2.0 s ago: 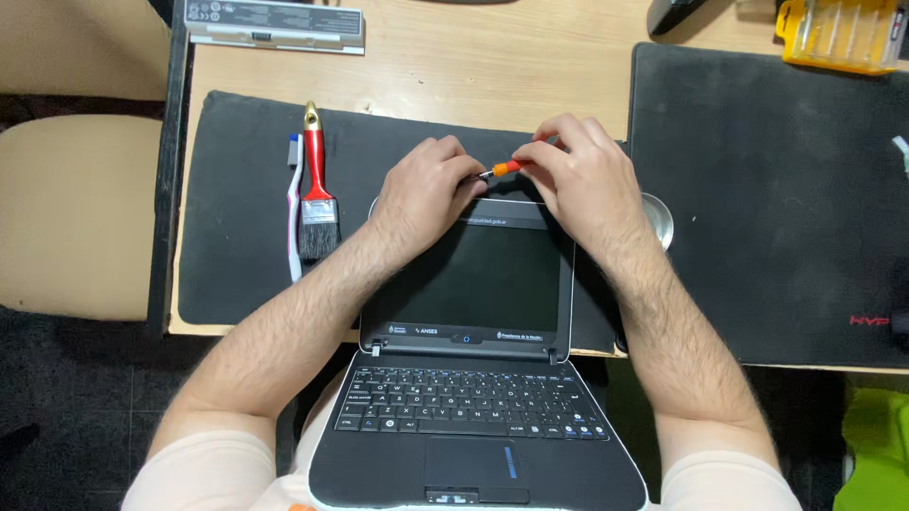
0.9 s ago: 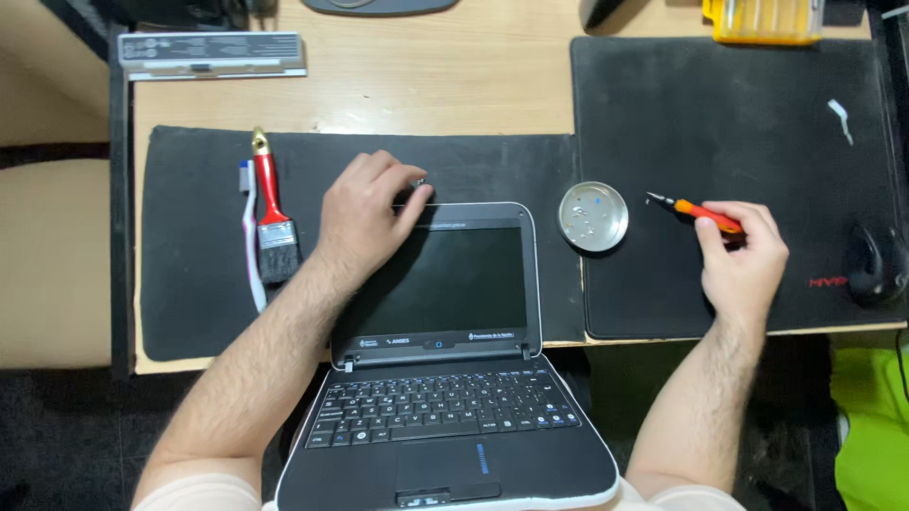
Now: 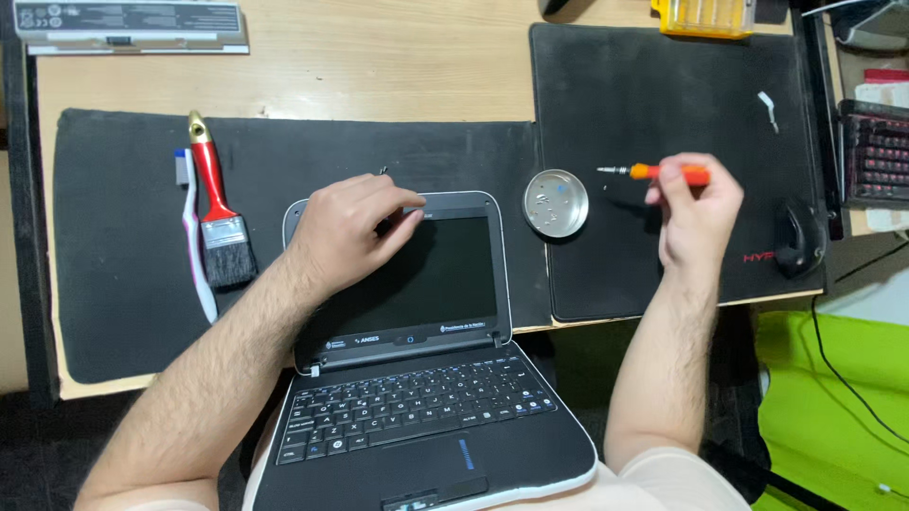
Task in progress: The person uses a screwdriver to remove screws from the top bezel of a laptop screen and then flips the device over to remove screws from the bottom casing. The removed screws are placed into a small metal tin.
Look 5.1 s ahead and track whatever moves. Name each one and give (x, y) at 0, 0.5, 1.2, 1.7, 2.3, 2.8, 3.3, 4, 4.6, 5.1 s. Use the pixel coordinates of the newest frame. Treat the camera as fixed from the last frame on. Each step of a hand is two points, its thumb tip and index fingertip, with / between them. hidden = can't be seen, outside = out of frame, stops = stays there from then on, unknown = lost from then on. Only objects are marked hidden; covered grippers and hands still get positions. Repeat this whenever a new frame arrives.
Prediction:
orange and red screwdriver: (655, 172) (655, 193) (512, 140) (465, 154) (467, 162) (467, 172) (485, 166) (523, 169) (517, 172) (505, 172)
tiny dark screw: (604, 187) (602, 188) (451, 178) (420, 193) (417, 196) (417, 197) (433, 195) (489, 201) (486, 202) hidden
left hand: (415, 211)/(418, 207) (412, 209)/(417, 209) (415, 207)/(413, 190) (415, 198)/(420, 191) (414, 203)/(414, 201) (414, 204)/(414, 201) (420, 210)/(417, 191) (469, 242)/(463, 217) (471, 244)/(467, 216) (475, 245)/(477, 207)
right hand: (665, 158)/(666, 156) (664, 184)/(665, 183) (512, 115)/(515, 122) (462, 135)/(466, 134) (460, 148)/(469, 145) (444, 177)/(465, 162) (464, 164)/(485, 153) (500, 172)/(516, 163) (496, 181)/(508, 167) (498, 191)/(495, 144)

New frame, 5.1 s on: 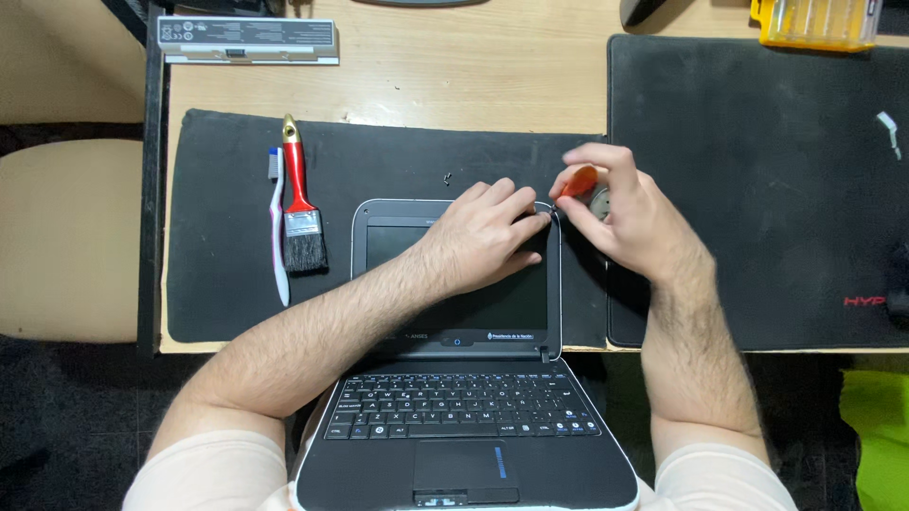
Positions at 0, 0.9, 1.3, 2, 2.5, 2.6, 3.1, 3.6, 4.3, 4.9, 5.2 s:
orange and red screwdriver: (574, 186) (576, 191) (577, 194) (568, 203) (570, 200) (568, 199) (574, 202) (566, 203) stops
right hand: (564, 204)/(566, 158) (560, 192)/(579, 172) (565, 201)/(563, 181) (572, 208)/(571, 195) (576, 208)/(562, 196) (575, 207)/(557, 194) (574, 219)/(574, 189) (574, 192)/(603, 185) (574, 181)/(608, 184) (574, 180)/(607, 181) (575, 195)/(603, 195)

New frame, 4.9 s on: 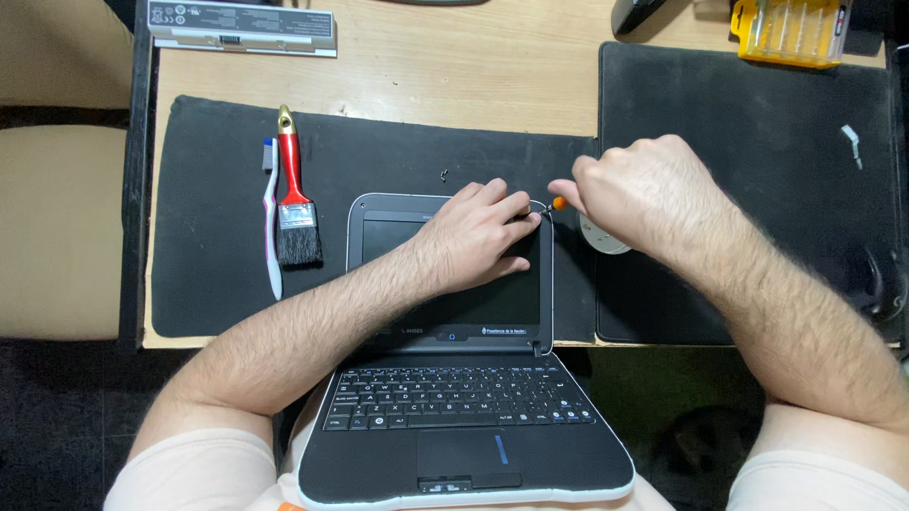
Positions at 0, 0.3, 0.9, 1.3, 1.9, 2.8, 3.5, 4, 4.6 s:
orange and red screwdriver: (562, 202) (559, 206) (564, 199) (559, 203) (562, 203) (558, 206) (558, 204) (560, 203) (495, 150)
left hand: (526, 266)/(528, 226) (526, 266)/(529, 225) (526, 266)/(528, 226) (525, 266)/(526, 227) (526, 266)/(527, 228) (526, 269)/(529, 227) (526, 268)/(528, 226) (528, 268)/(530, 225) (411, 296)/(411, 297)
right hand: (569, 178)/(599, 181) (570, 193)/(595, 194) (564, 197)/(580, 184) (565, 193)/(578, 183) (563, 193)/(586, 187) (563, 189)/(587, 190) (566, 207)/(564, 194) (568, 206)/(565, 194) (476, 149)/(481, 145)

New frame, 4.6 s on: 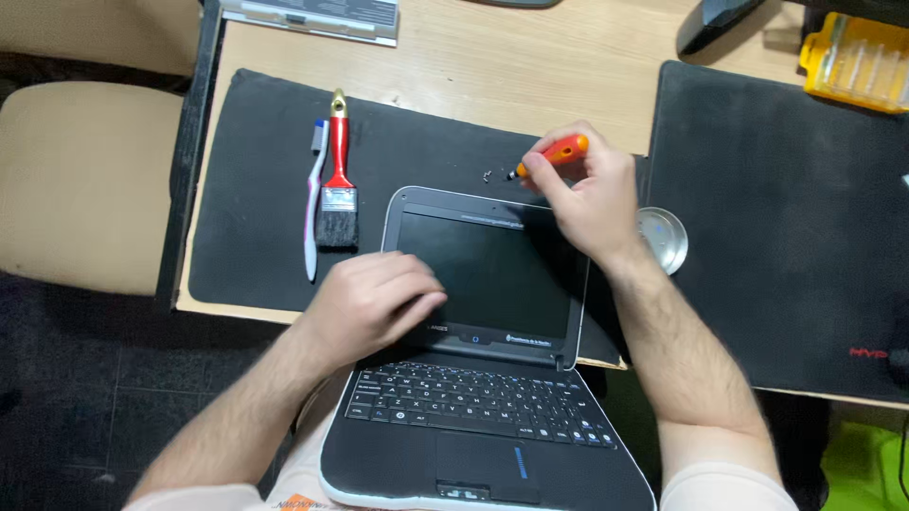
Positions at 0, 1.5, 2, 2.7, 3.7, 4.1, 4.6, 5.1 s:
orange and red screwdriver: (545, 158) (538, 160) (541, 162) (532, 175) (406, 293) (405, 298) (406, 319) (398, 333)
tiny dark screw: hidden (492, 177) (492, 178) (480, 194) (381, 338) (380, 337) hidden hidden
left hand: (442, 294)/(442, 295) (474, 172)/(465, 167) (449, 166)/(446, 162) (383, 273)/(381, 277) (372, 328)/(373, 319) (376, 335)/(376, 325) (382, 337)/(378, 325) (399, 358)/(381, 335)
right hand: (527, 154)/(532, 151) (528, 155)/(539, 152) (530, 155)/(542, 152) (529, 162)/(538, 161) (396, 320)/(394, 291) (396, 322)/(395, 295) (403, 335)/(392, 307) (377, 347)/(340, 328)

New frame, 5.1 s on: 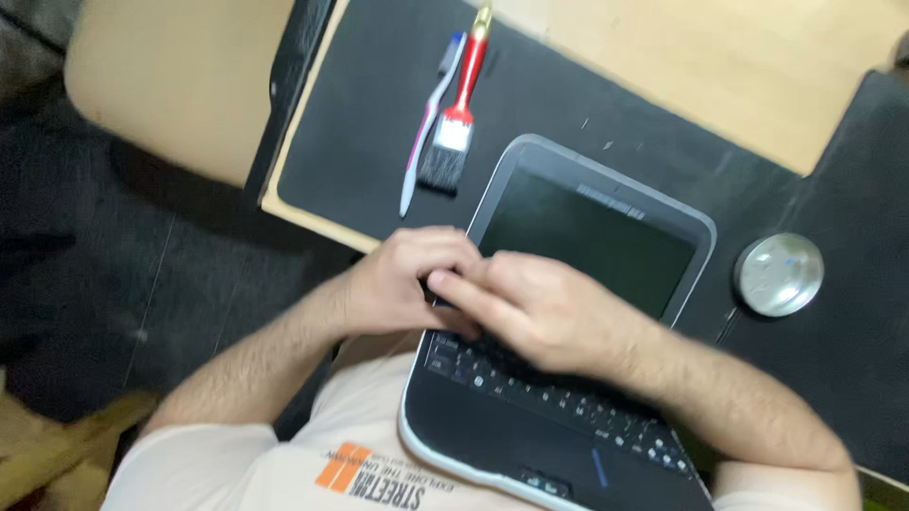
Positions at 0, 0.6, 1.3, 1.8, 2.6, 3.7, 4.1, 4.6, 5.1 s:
orange and red screwdriver: (490, 295) (482, 315) (472, 317) (465, 319) hidden hidden (484, 314) (675, 102) (653, 94)
left hand: (485, 321)/(475, 293) (486, 313)/(472, 309) (483, 323)/(459, 314) (488, 311)/(462, 313) (490, 320)/(464, 318) (491, 314)/(467, 312) (490, 314)/(460, 305) (505, 284)/(505, 269) (523, 197)/(519, 170)
right hand: (476, 307)/(441, 277) (452, 333)/(469, 312) (459, 334)/(458, 328) (463, 318)/(468, 318) (464, 326)/(467, 328) (461, 322)/(475, 321) (457, 325)/(461, 315) (656, 97)/(680, 83) (636, 92)/(667, 73)

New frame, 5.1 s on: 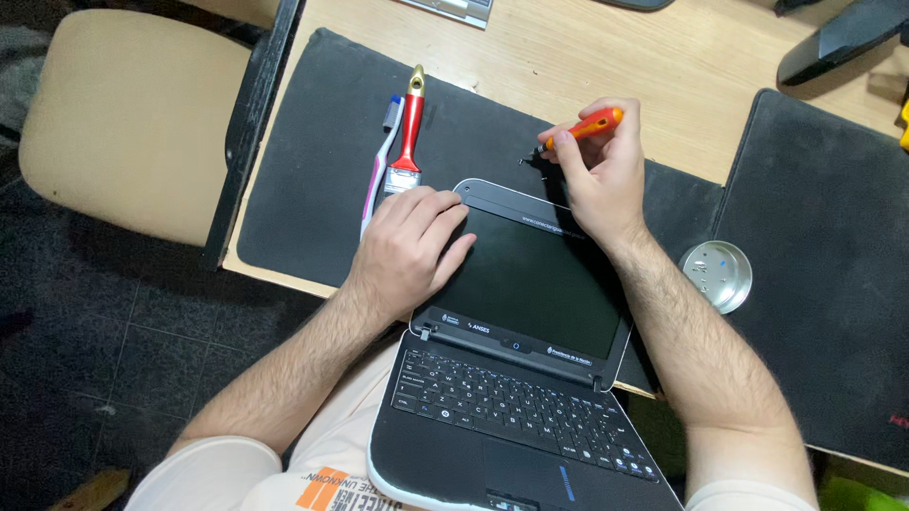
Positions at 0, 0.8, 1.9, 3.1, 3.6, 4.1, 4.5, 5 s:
orange and red screwdriver: (577, 132) (526, 162) (520, 166) (470, 179) (466, 180) (478, 170) (470, 175) (480, 162)
tiny dark screw: (521, 162) (469, 189) (466, 190) hidden hidden hidden hidden hidden
right hand: (562, 131)/(586, 113) (510, 168)/(537, 138) (508, 168)/(534, 141) (482, 177)/(491, 168) (466, 174)/(459, 146) (468, 171)/(457, 136) (464, 173)/(451, 152) (476, 166)/(480, 130)

